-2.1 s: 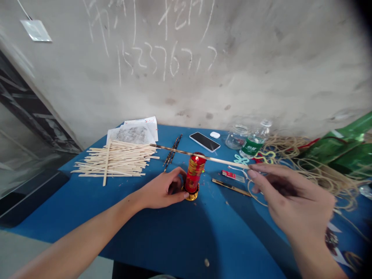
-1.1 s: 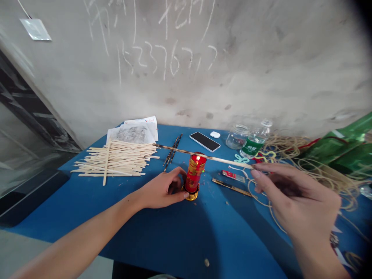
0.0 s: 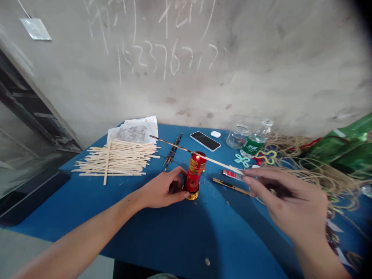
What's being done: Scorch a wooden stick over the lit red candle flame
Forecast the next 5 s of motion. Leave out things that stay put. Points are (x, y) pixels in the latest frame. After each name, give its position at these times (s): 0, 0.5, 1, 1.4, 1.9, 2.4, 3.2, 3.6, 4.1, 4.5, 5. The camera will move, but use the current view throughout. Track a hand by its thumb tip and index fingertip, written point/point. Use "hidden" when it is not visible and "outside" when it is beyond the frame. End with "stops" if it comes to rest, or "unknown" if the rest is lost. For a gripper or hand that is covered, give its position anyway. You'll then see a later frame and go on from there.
thin wooden stick with scorch marks: (199, 155) (201, 155) (203, 156) (204, 157) stops
right hand: (244, 176)/(244, 175) (243, 179)/(243, 175) (247, 177)/(246, 177) (250, 178)/(250, 175) (252, 180)/(253, 177) (254, 179)/(255, 175) (256, 174)/(260, 168) (255, 173)/(259, 169) (259, 172)/(262, 167) (256, 172)/(260, 169) (256, 171)/(258, 167)

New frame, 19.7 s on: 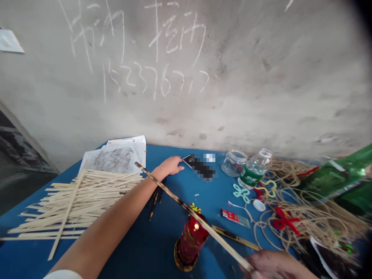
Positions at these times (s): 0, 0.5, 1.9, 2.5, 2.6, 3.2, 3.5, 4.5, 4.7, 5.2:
thin wooden stick with scorch marks: hidden (192, 215) (198, 242) (197, 239) (196, 239) (196, 238) (198, 236) (186, 231) (187, 233) (189, 231)
left hand: (183, 168)/(184, 162) (185, 172)/(184, 164) (181, 186)/(184, 177) stops

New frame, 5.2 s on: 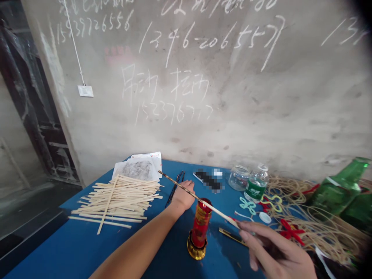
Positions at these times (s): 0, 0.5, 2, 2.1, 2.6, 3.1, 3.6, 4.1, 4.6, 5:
right hand: (240, 233)/(236, 227) (241, 232)/(240, 229) (245, 238)/(241, 242) (245, 237)/(241, 240) (244, 235)/(241, 237) (241, 233)/(238, 227) (239, 234)/(235, 228) (240, 235)/(235, 234) (240, 234)/(235, 231) (241, 234)/(236, 232)

